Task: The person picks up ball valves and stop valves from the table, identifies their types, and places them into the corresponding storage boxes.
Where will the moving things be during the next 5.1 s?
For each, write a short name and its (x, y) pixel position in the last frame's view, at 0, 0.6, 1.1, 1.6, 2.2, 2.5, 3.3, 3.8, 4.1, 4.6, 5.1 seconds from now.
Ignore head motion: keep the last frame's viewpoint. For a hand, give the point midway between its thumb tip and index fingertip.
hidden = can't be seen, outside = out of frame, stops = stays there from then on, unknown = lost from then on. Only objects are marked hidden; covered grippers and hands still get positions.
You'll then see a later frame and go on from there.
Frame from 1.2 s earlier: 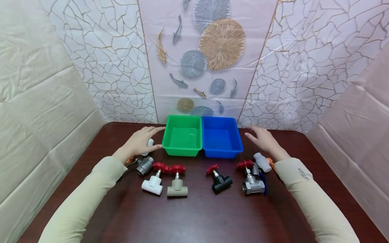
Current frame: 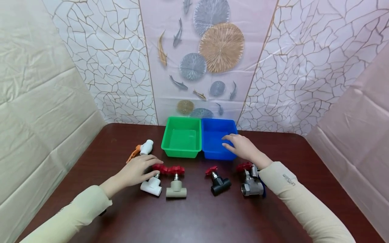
white stop valve with red handwheel: (154, 182) (154, 182) (154, 182) (155, 181) (156, 172) (164, 158) (181, 128) (183, 121) (182, 121) (180, 124) (180, 125)
left hand: (165, 167) (163, 185) (162, 188) (162, 189) (164, 179) (171, 166) (190, 135) (194, 127) (192, 128) (190, 130) (190, 131)
right hand: (226, 142) (212, 142) (204, 138) stops

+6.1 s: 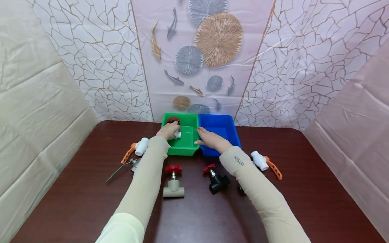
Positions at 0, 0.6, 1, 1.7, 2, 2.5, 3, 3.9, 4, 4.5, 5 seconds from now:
left hand: (183, 136) (184, 135) (183, 134) (182, 134) (181, 134) (177, 134) (174, 131) (166, 129) (165, 128) (166, 134) (168, 134)

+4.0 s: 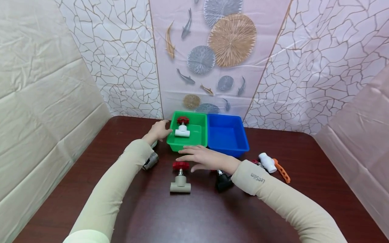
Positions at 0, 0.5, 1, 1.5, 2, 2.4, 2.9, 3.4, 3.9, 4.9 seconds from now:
beige stop valve with red handwheel: (181, 180) (181, 180) (181, 180) (181, 180) (180, 183) (180, 182) (181, 180) (180, 172) (187, 155) (189, 132)
right hand: (188, 165) (186, 181) (183, 188) (182, 190) (183, 190) (183, 189) (183, 186) (181, 176) (187, 159) (187, 133)

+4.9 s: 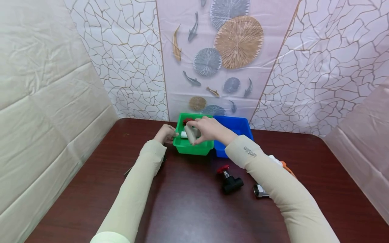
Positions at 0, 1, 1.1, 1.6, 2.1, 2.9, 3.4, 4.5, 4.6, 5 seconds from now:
beige stop valve with red handwheel: (195, 134) (193, 128) (193, 128) (197, 125) (201, 123) (200, 123) (201, 126) (199, 129) (198, 130) (198, 132)
right hand: (193, 135) (193, 128) (194, 129) (197, 127) (200, 120) (200, 118) (201, 120) (203, 121) (203, 121) (197, 129)

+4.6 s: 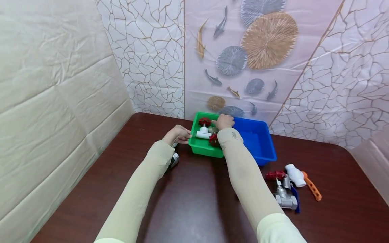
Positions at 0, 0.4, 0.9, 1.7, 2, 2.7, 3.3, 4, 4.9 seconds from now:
right hand: (220, 122) (213, 130) (217, 134) (219, 134) (218, 135) (220, 131) (224, 130) (227, 134) (252, 142)

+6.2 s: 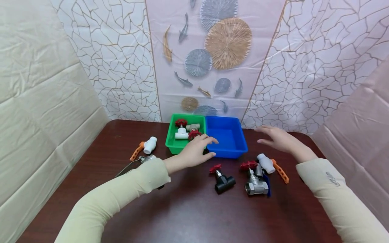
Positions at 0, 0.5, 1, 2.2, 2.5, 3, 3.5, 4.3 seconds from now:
left hand: (220, 149) (238, 157) (257, 168) (262, 177) (264, 180) (261, 181) (261, 187) (257, 188)
right hand: (259, 136) (273, 137) (286, 141) (286, 145) (284, 145) (280, 144) (276, 142) (267, 140)

